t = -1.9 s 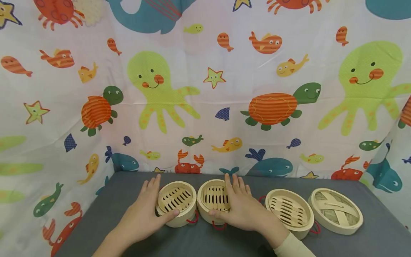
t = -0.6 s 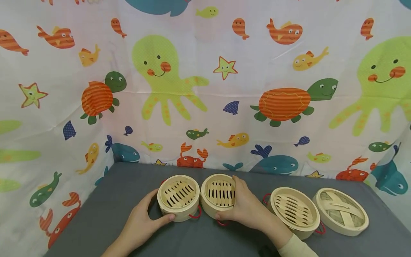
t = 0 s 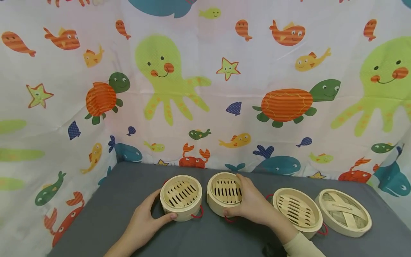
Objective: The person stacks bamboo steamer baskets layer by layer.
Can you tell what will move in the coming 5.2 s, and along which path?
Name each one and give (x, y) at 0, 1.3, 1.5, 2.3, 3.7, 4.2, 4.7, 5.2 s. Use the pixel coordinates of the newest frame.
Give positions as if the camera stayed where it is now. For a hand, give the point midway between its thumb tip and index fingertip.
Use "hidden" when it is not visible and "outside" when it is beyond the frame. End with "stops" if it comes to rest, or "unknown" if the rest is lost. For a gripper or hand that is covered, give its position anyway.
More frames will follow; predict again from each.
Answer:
bamboo steamer basket with red handles: (225, 194) (204, 186) (200, 184) (190, 183) (179, 188) stops
right hand: (231, 189) (208, 181) (204, 179) (194, 177) (185, 180) stops

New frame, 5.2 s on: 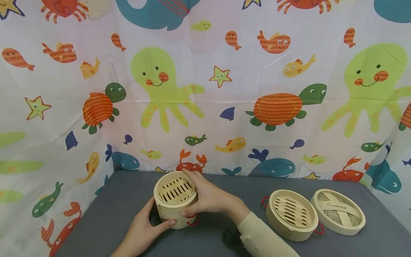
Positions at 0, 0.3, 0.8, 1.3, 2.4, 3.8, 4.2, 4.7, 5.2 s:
bamboo steamer basket with red handles: (292, 214) (292, 214) (292, 214) (292, 214) (292, 214) (289, 215) (285, 215) (274, 212) (255, 195)
right hand: (182, 187) (187, 182) (213, 181) (240, 182) (290, 201) (290, 206) (287, 205) (278, 201) (259, 186)

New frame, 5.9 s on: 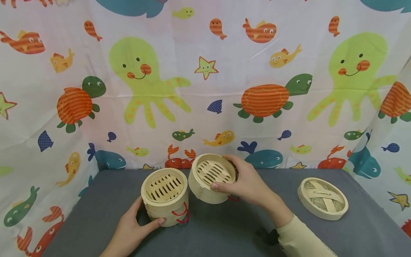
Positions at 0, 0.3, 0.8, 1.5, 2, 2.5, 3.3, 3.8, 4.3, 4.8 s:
bamboo steamer basket with red handles: (212, 178) (203, 179) (187, 178) (168, 178) (162, 179) stops
right hand: (217, 170) (206, 171) (189, 171) (171, 167) (166, 165) (165, 167) (178, 161) (198, 165) (235, 171) (261, 174)

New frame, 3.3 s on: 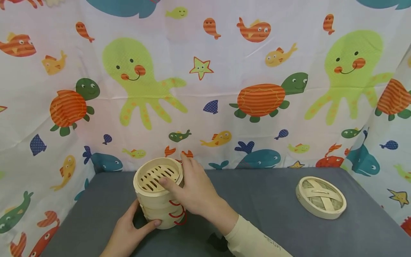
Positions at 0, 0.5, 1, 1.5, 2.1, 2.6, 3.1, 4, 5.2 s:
woven bamboo steamer lid: (321, 196) (321, 196) (321, 196) (321, 196) (321, 196) (321, 196) (321, 196) (309, 185) (235, 172)
right hand: (174, 163) (194, 167) (232, 172) (258, 174) (284, 182) (308, 190) (314, 193) (303, 181) (230, 172)

